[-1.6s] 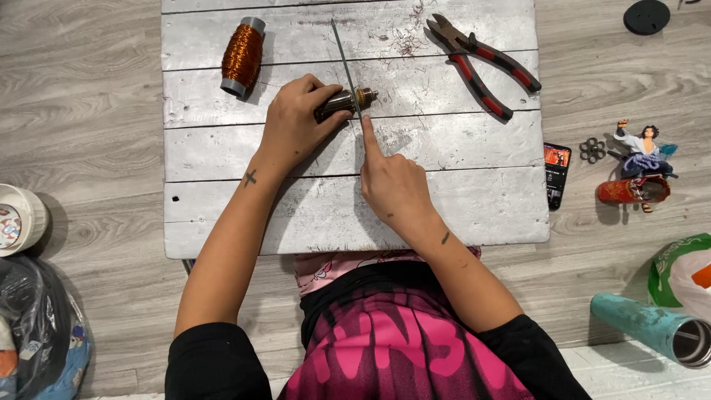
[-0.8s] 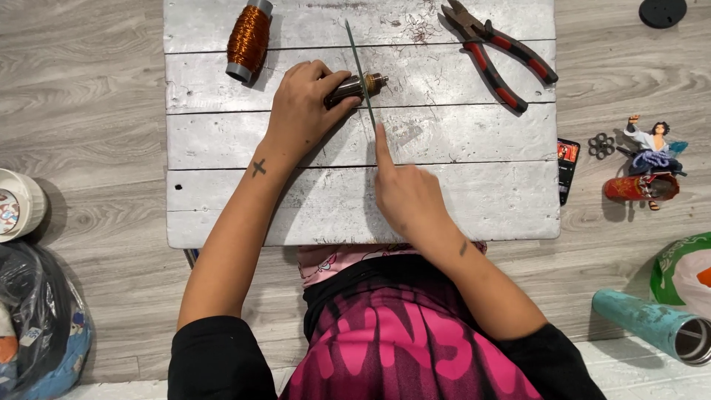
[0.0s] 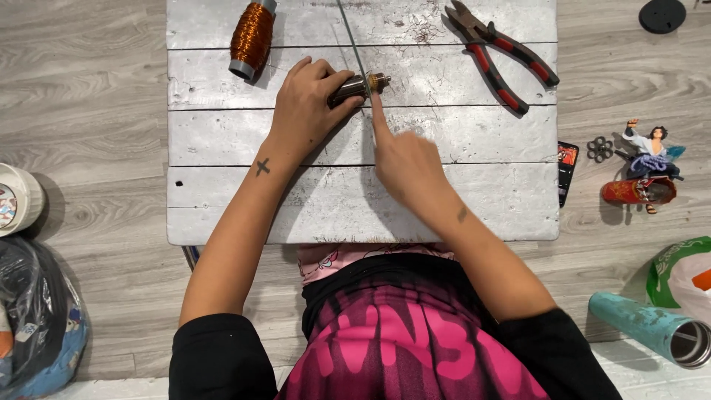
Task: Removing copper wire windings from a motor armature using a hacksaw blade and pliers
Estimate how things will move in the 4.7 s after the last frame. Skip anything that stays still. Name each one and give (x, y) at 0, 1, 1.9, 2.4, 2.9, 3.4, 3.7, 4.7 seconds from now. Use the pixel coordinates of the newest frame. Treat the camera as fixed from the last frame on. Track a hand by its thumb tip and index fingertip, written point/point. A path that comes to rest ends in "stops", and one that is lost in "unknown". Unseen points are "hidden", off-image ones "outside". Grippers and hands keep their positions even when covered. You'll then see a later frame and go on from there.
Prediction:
teal hacksaw blade: (366, 80) (366, 84) (371, 111) (369, 101) (376, 118) (373, 111) (371, 105) (378, 125)
right hand: (388, 152)/(374, 94) (386, 151)/(377, 96) (391, 181)/(380, 125) (390, 167)/(379, 114) (400, 185)/(384, 127) (393, 177)/(383, 127) (389, 176)/(380, 123) (397, 190)/(389, 141)

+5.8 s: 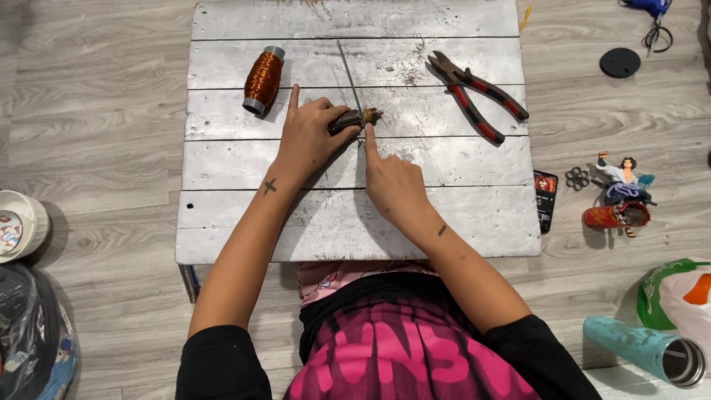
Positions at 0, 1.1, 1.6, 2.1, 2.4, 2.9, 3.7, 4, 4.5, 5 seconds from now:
dark metal motor armature: (348, 119) (349, 119) (350, 119) (350, 119) (349, 119) (349, 118) (346, 119) (353, 107) (357, 92) (355, 100)
teal hacksaw blade: (363, 118) (373, 151) (369, 143) (367, 125) (374, 148) (377, 160) (394, 152) (403, 94) (388, 79) (375, 112)
left hand: (357, 129)/(348, 112) (357, 128)/(348, 111) (360, 128)/(349, 109) (358, 129)/(348, 111) (358, 128)/(349, 111) (361, 127)/(350, 111) (357, 131)/(344, 115) (369, 118)/(355, 100) (375, 100)/(365, 85) (376, 118)/(367, 98)
right hand: (381, 173)/(370, 129) (398, 211)/(382, 165) (388, 204)/(376, 153) (388, 186)/(375, 141) (393, 207)/(382, 164) (399, 222)/(385, 171) (397, 201)/(400, 159) (439, 134)/(422, 103) (416, 90)/(418, 87) (392, 124)/(404, 124)

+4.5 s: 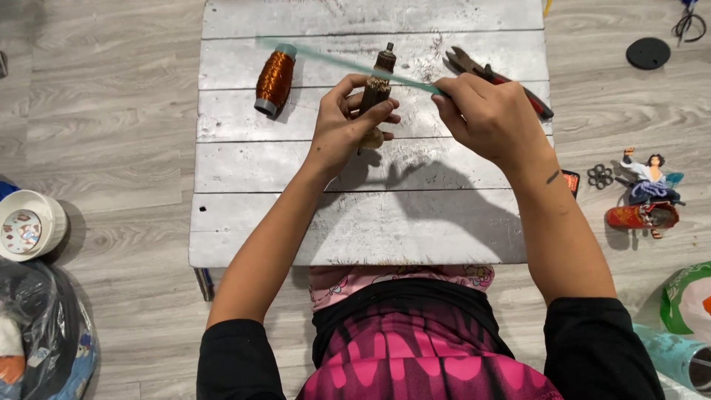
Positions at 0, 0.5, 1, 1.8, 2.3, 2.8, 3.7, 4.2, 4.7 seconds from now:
dark metal motor armature: (375, 96) (374, 104) (371, 111) (367, 110) (362, 114) (363, 111) (364, 122) (363, 116) (368, 116)
teal hacksaw blade: (409, 82) (393, 115) (387, 125) (384, 124) (385, 120) (389, 113) (384, 124) (384, 118) (405, 115)
left hand: (395, 105)/(384, 88) (395, 123)/(385, 101) (399, 131)/(379, 124) (398, 128)/(371, 124) (398, 122)/(365, 127) (396, 119)/(364, 124) (398, 130)/(370, 135) (397, 122)/(376, 128) (378, 133)/(362, 108)
right hand: (439, 94)/(441, 90) (411, 128)/(424, 127) (403, 141)/(406, 160) (400, 135)/(404, 158) (396, 133)/(400, 155) (399, 128)/(401, 151) (395, 136)/(402, 158) (394, 131)/(399, 154) (415, 132)/(424, 159)

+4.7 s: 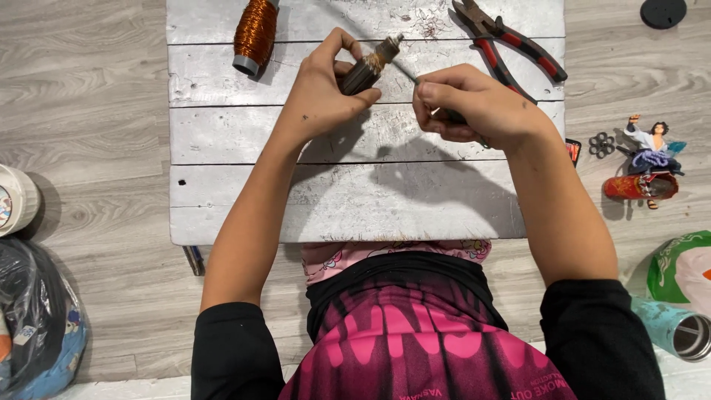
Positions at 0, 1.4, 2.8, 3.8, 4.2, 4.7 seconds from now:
dark metal motor armature: (362, 74) (364, 86) stops
teal hacksaw blade: (407, 72) (387, 92) (385, 75) (385, 87) (380, 72) (395, 129)
left hand: (374, 94)/(356, 64) (369, 103)/(367, 77) (370, 104)/(366, 79) (370, 107)/(363, 88) (370, 104)/(362, 88) (371, 105)/(358, 82)
right hand: (417, 94)/(427, 126) (400, 154)/(395, 99) (400, 129)/(393, 81) (395, 143)/(394, 90) (387, 127)/(386, 76) (413, 196)/(404, 139)

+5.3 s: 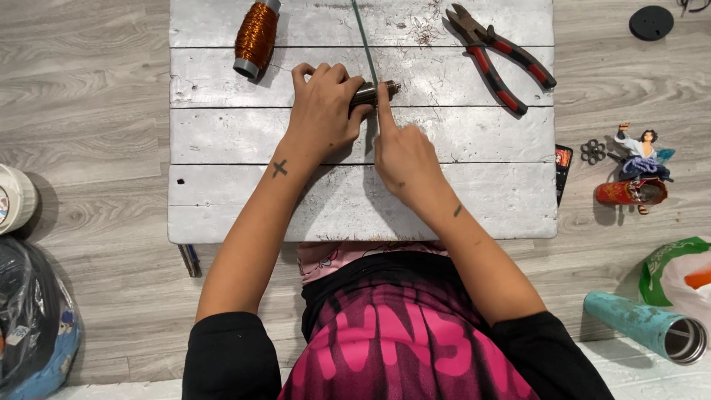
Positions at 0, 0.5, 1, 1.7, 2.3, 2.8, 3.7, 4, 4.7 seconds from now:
teal hacksaw blade: (375, 79) (381, 104) (389, 127) (377, 86) (381, 111) (382, 102) (376, 87) (376, 88) (386, 115)
right hand: (377, 134)/(382, 83) (393, 164)/(390, 110) (401, 193)/(398, 136) (383, 141)/(383, 89) (400, 175)/(391, 117) (395, 163)/(390, 109) (390, 148)/(383, 97) (394, 150)/(382, 98) (405, 171)/(392, 120)

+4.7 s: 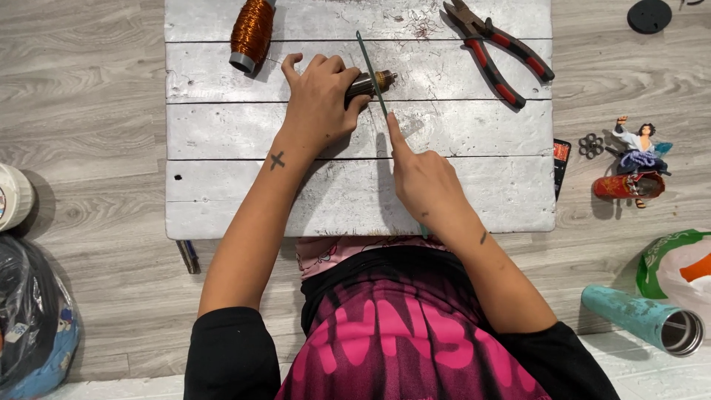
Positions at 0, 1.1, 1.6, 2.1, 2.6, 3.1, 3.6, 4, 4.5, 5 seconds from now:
teal hacksaw blade: (384, 109) (380, 100) (379, 97) (373, 71) (381, 99) (369, 67) (379, 99) (381, 101) (418, 148) (405, 138)
right hand: (404, 165)/(391, 114) (401, 160)/(389, 108) (393, 151)/(387, 105) (389, 124)/(378, 77) (396, 156)/(386, 105) (387, 120)/(375, 72) (402, 167)/(387, 109) (404, 167)/(389, 113) (427, 210)/(428, 159) (417, 202)/(412, 151)

